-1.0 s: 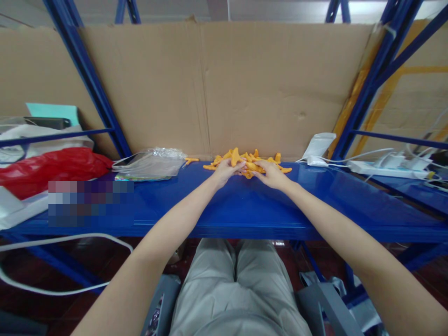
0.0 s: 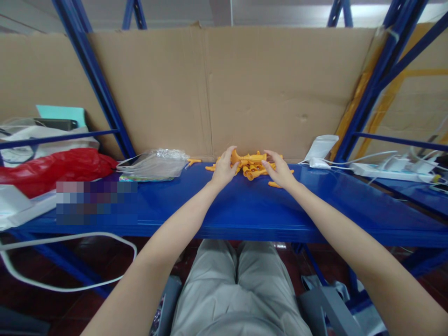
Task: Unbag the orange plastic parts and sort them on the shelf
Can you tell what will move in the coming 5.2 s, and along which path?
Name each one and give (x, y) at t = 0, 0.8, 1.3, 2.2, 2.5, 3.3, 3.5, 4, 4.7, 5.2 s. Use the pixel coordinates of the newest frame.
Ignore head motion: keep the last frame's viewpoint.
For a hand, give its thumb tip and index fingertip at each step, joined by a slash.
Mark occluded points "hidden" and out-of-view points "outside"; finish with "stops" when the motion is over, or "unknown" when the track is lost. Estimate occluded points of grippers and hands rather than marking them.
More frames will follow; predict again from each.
orange T-handle corkscrew: (239, 159) (241, 158) hidden hidden hidden (243, 151) (242, 150) (241, 158) (239, 163) (239, 164)
orange corkscrew sheath: (257, 159) (258, 163) (260, 166) (258, 172) (259, 172) (251, 156) (249, 154) (247, 157) (247, 163) (247, 164)
left hand: (235, 162)/(238, 146) (234, 161)/(240, 147) (239, 164)/(249, 153) (241, 166)/(252, 155) (243, 165)/(256, 151) (232, 147)/(242, 134) (232, 145)/(238, 135) (232, 169)/(234, 159) (235, 164)/(233, 155) (237, 168)/(236, 159)
right hand: (262, 161)/(260, 150) (258, 166)/(257, 160) (254, 172)/(252, 165) (254, 178)/(257, 181) (256, 179)/(259, 185) (249, 166)/(252, 171) (250, 161)/(251, 164) (251, 154)/(250, 157) (249, 167)/(246, 162) (254, 164)/(247, 164)

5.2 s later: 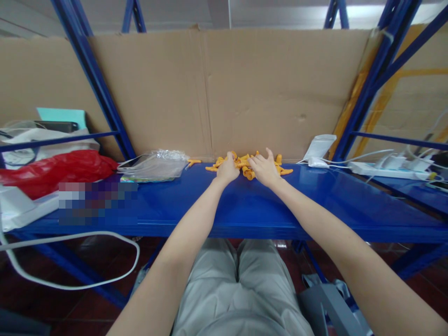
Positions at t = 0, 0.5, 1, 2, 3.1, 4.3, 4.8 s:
orange T-handle corkscrew: (239, 164) (242, 169) (244, 169) (238, 170) (240, 173) (240, 175) (242, 176)
orange corkscrew sheath: (246, 164) (251, 172) (252, 172) (248, 171) (291, 155) (297, 166) hidden
left hand: (236, 168)/(235, 159) (237, 169)/(240, 161) (239, 170)/(243, 161) (235, 175)/(234, 166) (236, 176)/(233, 169) stops
right hand: (253, 164)/(247, 164) (250, 175)/(250, 175) (252, 171)/(254, 172) (247, 173)/(248, 171) (287, 157)/(289, 153) (297, 169)/(297, 162) unknown

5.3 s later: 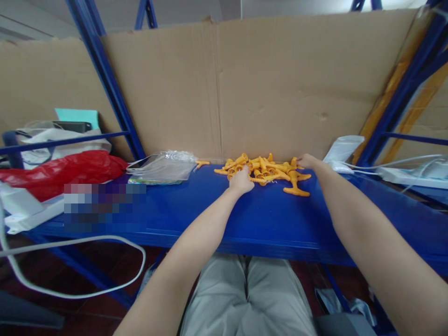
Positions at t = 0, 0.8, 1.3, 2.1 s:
orange T-handle corkscrew: (255, 180) (256, 177) (285, 160) (277, 159)
left hand: (248, 183)/(249, 173) (253, 177)/(249, 159) (259, 171)/(261, 162) (265, 185)/(266, 183)

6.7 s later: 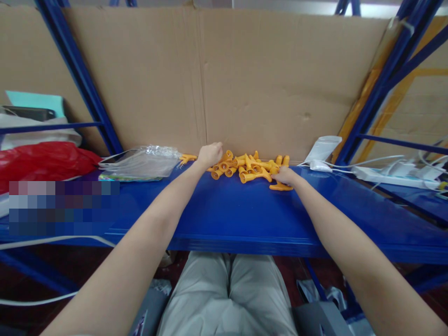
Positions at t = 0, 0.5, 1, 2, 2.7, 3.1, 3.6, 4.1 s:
orange T-handle corkscrew: (280, 187) (276, 154) (240, 161) (236, 161) (236, 162) (235, 162) (234, 163) (232, 162)
orange corkscrew sheath: (277, 174) (267, 168) (255, 160) (250, 169) (249, 164) (248, 163) (246, 164) (297, 158)
left hand: (220, 149)/(221, 148) (245, 153)/(248, 154) (236, 166)/(236, 154) (228, 163)/(234, 145) (229, 164)/(231, 149) (229, 164)/(230, 148) (229, 165)/(231, 152) (227, 165)/(226, 154)
right hand: (270, 175)/(274, 176) (264, 159)/(276, 149) (251, 152)/(260, 154) (249, 174)/(249, 169) (249, 169)/(248, 163) (246, 166)/(246, 162) (252, 167)/(248, 165) (293, 160)/(293, 156)

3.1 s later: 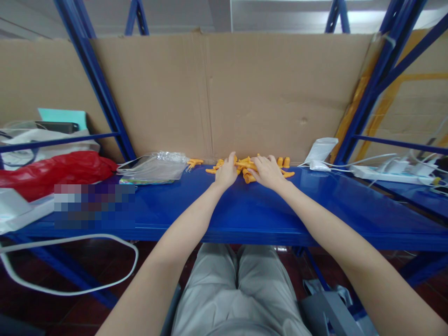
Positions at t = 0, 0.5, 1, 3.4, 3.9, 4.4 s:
orange corkscrew sheath: (251, 165) (250, 166) (296, 159) hidden hidden (282, 165)
right hand: (249, 168)/(249, 164) (254, 169)/(251, 167) (292, 161)/(293, 157) unknown

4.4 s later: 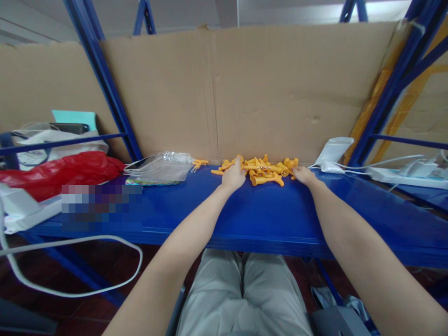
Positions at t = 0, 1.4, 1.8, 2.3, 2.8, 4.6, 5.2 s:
orange T-handle corkscrew: (247, 167) (262, 152) (259, 152) (252, 159) (213, 142) (210, 163) (209, 163)
left hand: (242, 170)/(240, 158) (261, 174)/(256, 180) (256, 174)/(254, 178) (252, 172)/(252, 176) (216, 154)/(216, 155) (201, 168)/(200, 167) (205, 171)/(205, 171)
right hand: (293, 168)/(290, 170) (259, 153)/(256, 156) (254, 154)/(254, 159) (257, 171)/(252, 168) (258, 171)/(253, 166) (295, 175)/(292, 169) (292, 180)/(287, 176)

